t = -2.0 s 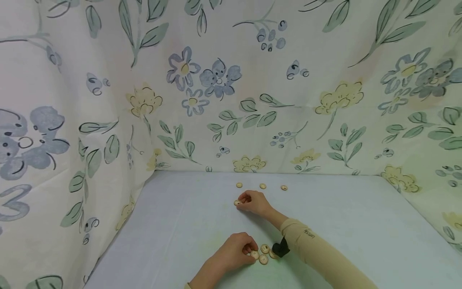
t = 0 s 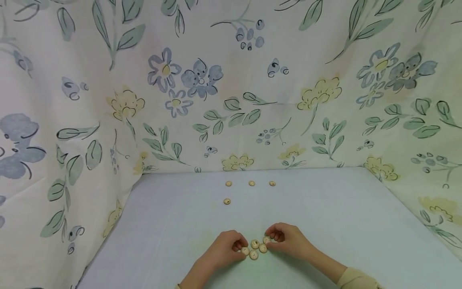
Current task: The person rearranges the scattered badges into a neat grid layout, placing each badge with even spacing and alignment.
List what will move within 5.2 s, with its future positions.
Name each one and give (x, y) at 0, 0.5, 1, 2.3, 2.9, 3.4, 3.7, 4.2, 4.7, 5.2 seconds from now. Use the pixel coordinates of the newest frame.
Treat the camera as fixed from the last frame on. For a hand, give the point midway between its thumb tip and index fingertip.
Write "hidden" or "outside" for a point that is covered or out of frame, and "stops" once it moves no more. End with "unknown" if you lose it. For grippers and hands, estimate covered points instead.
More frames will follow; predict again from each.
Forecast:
round wooden badge: (267, 240) (267, 240) (266, 240) (251, 205) (251, 200) stops
right hand: (266, 242) (266, 243) (266, 244) (251, 208) (251, 202) (252, 202) (252, 202) (252, 202) (252, 202) (256, 208)

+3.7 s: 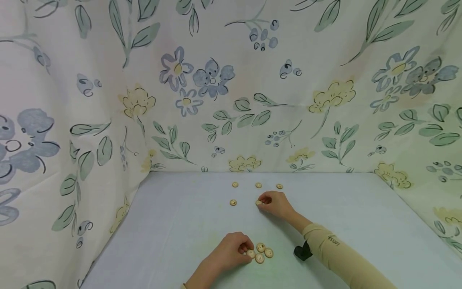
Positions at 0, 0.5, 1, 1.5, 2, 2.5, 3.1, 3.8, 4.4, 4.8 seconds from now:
right hand: (259, 205) (259, 204) (259, 204) (263, 211) (266, 230) (269, 248) (269, 253) (269, 256) (269, 256) (271, 253)

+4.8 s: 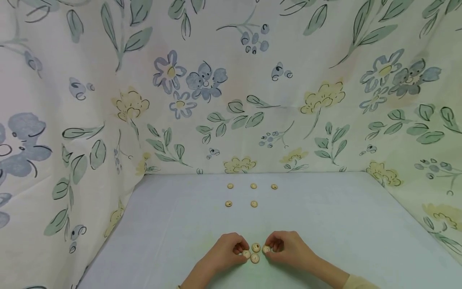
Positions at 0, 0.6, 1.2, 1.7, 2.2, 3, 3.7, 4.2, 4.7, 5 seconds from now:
round wooden badge: (266, 250) (275, 222) (278, 206) stops
right hand: (266, 252) (274, 225) (279, 208) (279, 206) (279, 205) (280, 206) (281, 208) (278, 218) (266, 236) (260, 244)

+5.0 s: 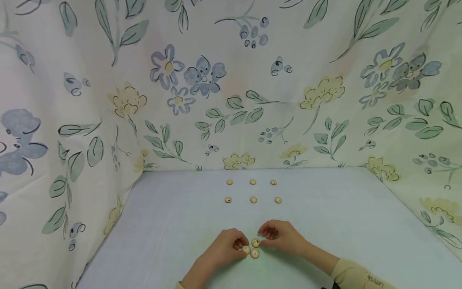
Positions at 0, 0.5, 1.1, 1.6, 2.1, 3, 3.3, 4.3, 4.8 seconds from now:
round wooden badge: (256, 242) (256, 243) (256, 242) (255, 242) (256, 242) (236, 220) (228, 220) stops
right hand: (260, 240) (257, 244) (255, 245) (255, 245) (255, 244) (236, 223) (228, 222) (225, 224) (239, 225)

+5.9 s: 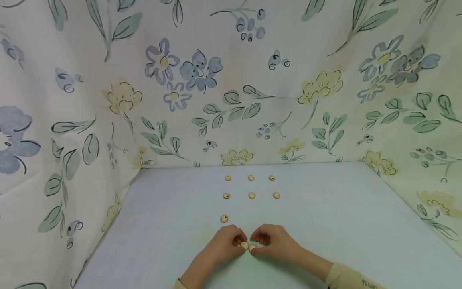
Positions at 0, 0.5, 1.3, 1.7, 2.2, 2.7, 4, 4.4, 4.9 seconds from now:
round wooden badge: (253, 249) (253, 249) (254, 248) (256, 241) (258, 221) (255, 217) stops
right hand: (251, 246) (251, 249) (252, 252) (255, 243) (256, 223) (253, 220) stops

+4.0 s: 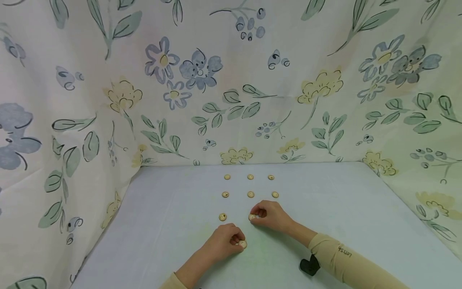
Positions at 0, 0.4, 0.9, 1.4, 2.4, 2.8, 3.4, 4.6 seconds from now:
round wooden badge: (243, 244) (243, 243) (243, 243) (243, 243) (243, 244) (255, 236) (280, 221) hidden
left hand: (242, 246) (242, 246) (242, 246) (243, 247) (243, 248) (256, 238) (280, 222) unknown
right hand: (251, 219) (251, 219) (251, 219) (258, 227) (267, 256) stops

